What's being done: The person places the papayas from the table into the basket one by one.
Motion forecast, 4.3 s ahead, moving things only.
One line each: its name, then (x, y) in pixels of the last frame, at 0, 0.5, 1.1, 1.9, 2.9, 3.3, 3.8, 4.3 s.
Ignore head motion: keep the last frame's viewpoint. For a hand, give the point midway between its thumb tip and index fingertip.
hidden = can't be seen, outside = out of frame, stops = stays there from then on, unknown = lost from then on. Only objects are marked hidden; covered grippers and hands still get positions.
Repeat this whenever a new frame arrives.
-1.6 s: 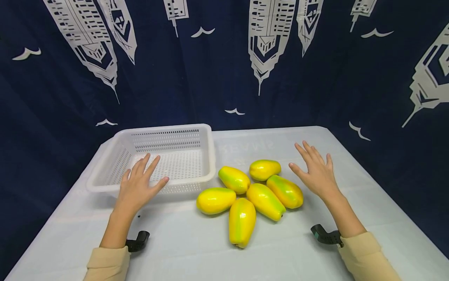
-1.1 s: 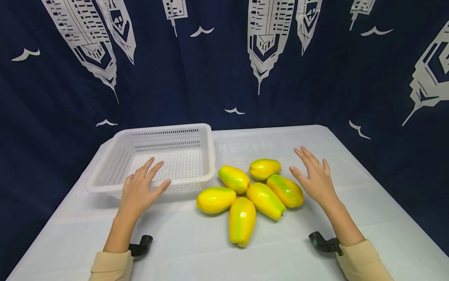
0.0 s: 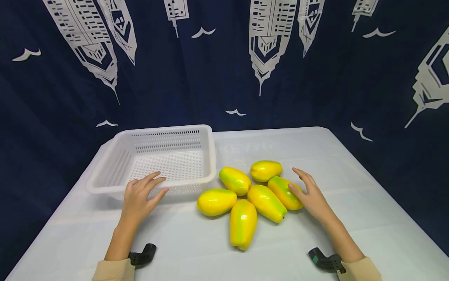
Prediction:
yellow papaya with green patch: (286, 193) (286, 193) (286, 193) (286, 193) (286, 192) (287, 188) (291, 181) (287, 180)
right hand: (296, 176) (295, 178) (294, 180) (292, 186) (292, 188) (295, 183) (300, 177) (297, 177)

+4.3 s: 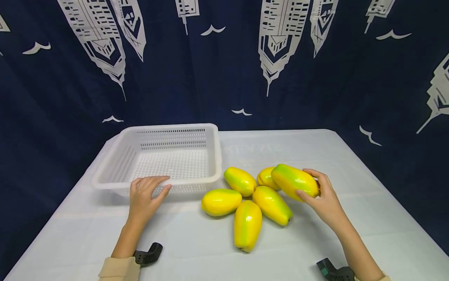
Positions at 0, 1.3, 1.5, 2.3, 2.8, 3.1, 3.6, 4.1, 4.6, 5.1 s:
yellow papaya with green patch: (295, 183) (271, 178) (265, 177) (241, 179) (231, 175) (226, 175) (220, 173) (214, 168) (208, 165) (203, 164)
right hand: (305, 180) (281, 178) (274, 178) (248, 179) (239, 175) (234, 175) (226, 173) (219, 169) (215, 166) (211, 163)

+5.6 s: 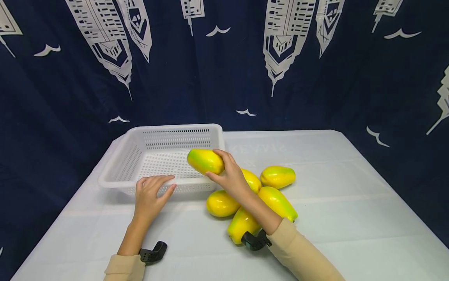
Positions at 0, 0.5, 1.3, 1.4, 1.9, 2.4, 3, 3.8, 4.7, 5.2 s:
yellow papaya with green patch: (206, 162) (204, 163) (203, 165) (202, 165) (193, 172) stops
right hand: (215, 161) (212, 161) (210, 163) (209, 163) (211, 165) (211, 160) (233, 149) (263, 161) (278, 184) (284, 193)

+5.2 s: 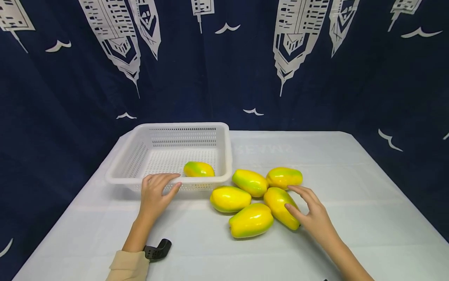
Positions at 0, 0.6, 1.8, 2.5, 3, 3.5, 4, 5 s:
large yellow-green papaya: (283, 208) (283, 208) (283, 207) (283, 205) (284, 203) (286, 200) (286, 201) (287, 195)
right hand: (291, 196) (290, 199) (286, 204) (289, 201) (292, 199) (294, 198) (295, 198) (298, 193)

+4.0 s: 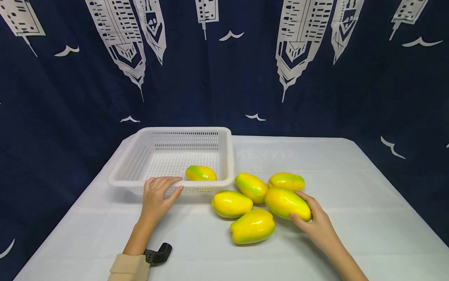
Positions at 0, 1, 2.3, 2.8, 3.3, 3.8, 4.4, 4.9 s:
large yellow-green papaya: (288, 205) (290, 199) (279, 192) (276, 189) (272, 187) (268, 180) (263, 176) (257, 172)
right hand: (297, 203) (300, 198) (290, 190) (287, 187) (283, 185) (280, 179) (275, 175) (268, 171)

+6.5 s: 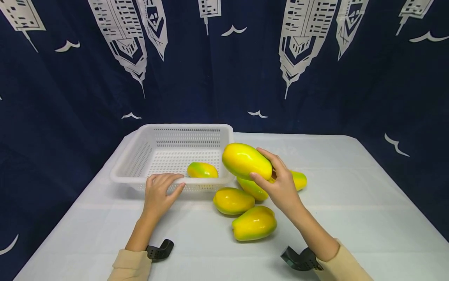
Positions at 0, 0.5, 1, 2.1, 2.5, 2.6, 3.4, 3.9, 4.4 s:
large yellow-green papaya: (247, 162) (239, 160) (237, 164) (227, 160) (223, 159) (222, 158) (212, 162) (210, 164) (207, 166)
right hand: (259, 161) (251, 158) (248, 161) (238, 158) (234, 156) (233, 155) (221, 159) (218, 160) (214, 163)

